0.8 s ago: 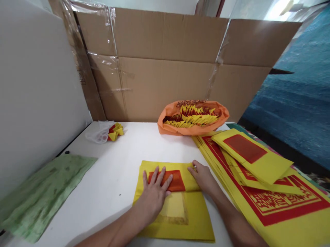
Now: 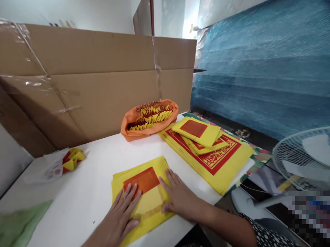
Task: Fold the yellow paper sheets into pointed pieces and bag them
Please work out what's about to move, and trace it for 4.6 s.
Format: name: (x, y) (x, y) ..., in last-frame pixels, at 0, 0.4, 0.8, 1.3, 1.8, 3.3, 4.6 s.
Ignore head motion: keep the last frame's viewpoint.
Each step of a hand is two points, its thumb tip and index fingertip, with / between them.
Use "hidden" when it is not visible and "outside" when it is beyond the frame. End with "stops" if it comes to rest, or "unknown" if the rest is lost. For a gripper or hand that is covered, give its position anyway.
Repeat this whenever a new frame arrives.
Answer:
yellow paper sheet with red patch: (143, 180) (141, 178) (144, 182) (145, 182) (145, 176) (149, 176) (149, 179)
left hand: (137, 217)/(141, 193) (123, 202)/(129, 188) (125, 215)/(137, 203) (120, 211)/(125, 205) (121, 194)/(122, 187) (136, 216)/(142, 193) (141, 197)/(145, 182)
right hand: (161, 213)/(159, 178) (158, 184)/(156, 170) (157, 179)/(149, 170) (140, 215)/(136, 200) (143, 186)/(141, 181) (142, 188)/(135, 191) (157, 187)/(156, 189)

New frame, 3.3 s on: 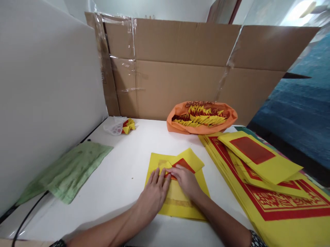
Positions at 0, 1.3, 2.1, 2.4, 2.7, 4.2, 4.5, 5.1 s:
yellow paper sheet with red patch: (180, 165) (182, 168) (183, 171) (182, 174) (185, 170) (188, 170) (189, 170) (186, 171)
left hand: (160, 189)/(170, 175) (170, 178)/(176, 168) (160, 179)/(172, 174) (161, 183)/(170, 181) (161, 172)/(166, 164) (171, 192)/(172, 180) (171, 192)/(173, 179) (185, 203)/(185, 189)
right hand: (172, 171)/(165, 170) (189, 179)/(185, 180) (193, 168)/(184, 162) (184, 175)/(179, 163) (175, 180)/(177, 179) (177, 174)/(172, 172) (177, 174)/(172, 173) (200, 171)/(198, 175)

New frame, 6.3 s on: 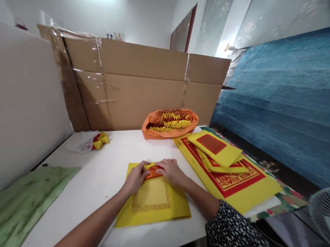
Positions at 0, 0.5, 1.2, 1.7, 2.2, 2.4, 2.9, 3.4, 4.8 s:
yellow paper sheet with red patch: (153, 170) (155, 173) (156, 173) (154, 172) (155, 172) (153, 172) (167, 163) (157, 183) (157, 174)
left hand: (150, 170)/(151, 166) (149, 170)/(152, 171) (150, 170)/(155, 169) (152, 173)/(153, 173) (149, 172)/(153, 168) (155, 165)/(155, 167) (157, 160)/(158, 161) (154, 185)/(157, 182) (153, 178)/(150, 182)
right hand: (157, 168)/(154, 164) (162, 178)/(158, 170) (162, 178)/(158, 169) (158, 195)/(155, 173) (158, 200)/(152, 179) (158, 200)/(152, 179) (172, 168)/(171, 155) (166, 197)/(157, 196) (153, 214)/(155, 189)

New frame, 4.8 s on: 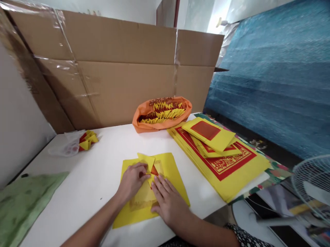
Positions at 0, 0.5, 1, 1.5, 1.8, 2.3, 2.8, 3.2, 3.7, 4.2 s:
yellow paper sheet with red patch: (152, 169) (152, 170) (153, 170) (151, 170) (148, 170) (144, 170) (141, 164) (147, 157) (145, 159) (154, 183)
left hand: (149, 174)/(146, 178) (148, 174)/(146, 178) (148, 175)/(148, 176) (150, 186)/(153, 182) (142, 169)/(138, 160) (143, 164)/(144, 162) (138, 163)/(146, 159) (140, 165)/(143, 165) (147, 169)/(153, 164) (148, 182)/(154, 171)
right hand: (152, 209)/(152, 185) (153, 211)/(150, 185) (151, 213)/(150, 186) (157, 180)/(156, 168) (150, 189)/(153, 180) (154, 181)/(152, 189) (155, 170)/(155, 170) (156, 170)/(152, 170) (150, 170)/(154, 151) (164, 195)/(149, 191)

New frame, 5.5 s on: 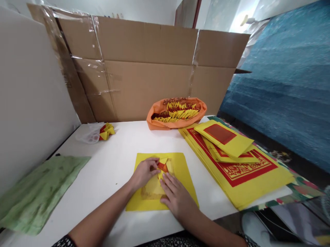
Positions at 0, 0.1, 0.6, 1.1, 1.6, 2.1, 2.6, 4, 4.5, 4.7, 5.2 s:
yellow paper sheet with red patch: (163, 169) (163, 169) (163, 169) (162, 166) (158, 161) (157, 161) (156, 160) hidden hidden hidden hidden
yellow paper sheet with gold and red patches: (156, 184) (156, 184) (156, 184) (156, 184) (156, 184) (156, 184) (156, 184) (156, 184) (156, 184) (156, 184) (159, 169)
left hand: (160, 170)/(157, 172) (160, 170)/(157, 172) (160, 171)/(158, 172) (161, 168)/(162, 162) (155, 159)/(157, 162) (157, 160)/(160, 165) (159, 165)/(159, 164) (163, 216)/(172, 183) (163, 199)/(172, 178) (164, 198)/(170, 186) (162, 203)/(170, 188)
right hand: (161, 198)/(158, 181) (161, 202)/(159, 182) (160, 202)/(159, 183) (162, 196)/(161, 175) (161, 169)/(167, 173) (160, 169)/(163, 173) (162, 165)/(165, 168) (167, 120)/(167, 116) (185, 192)/(178, 181) (185, 192)/(179, 183) (184, 195)/(176, 185)

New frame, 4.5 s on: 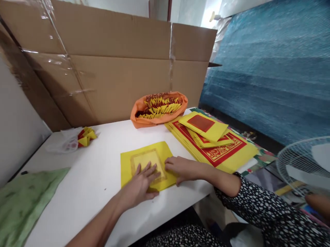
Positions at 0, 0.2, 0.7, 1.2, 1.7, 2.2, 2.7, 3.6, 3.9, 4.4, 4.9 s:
left hand: (157, 194)/(162, 173) (157, 193)/(161, 181) (155, 199)/(161, 183) (150, 195)/(156, 186) (154, 175)/(158, 163) (152, 172)/(157, 160) (154, 170)/(157, 160) (152, 168)/(156, 158) (143, 170)/(147, 158) (140, 176)/(145, 170) (132, 180)/(135, 174)
right hand: (177, 183)/(168, 174) (176, 183)/(169, 176) (175, 186)/(167, 179) (173, 174)/(173, 176) (163, 153)/(164, 154) (163, 151)/(165, 152) (163, 150)/(165, 152) (156, 180)/(152, 166) (160, 202)/(159, 169) (157, 168)/(152, 158) (148, 175)/(147, 175)

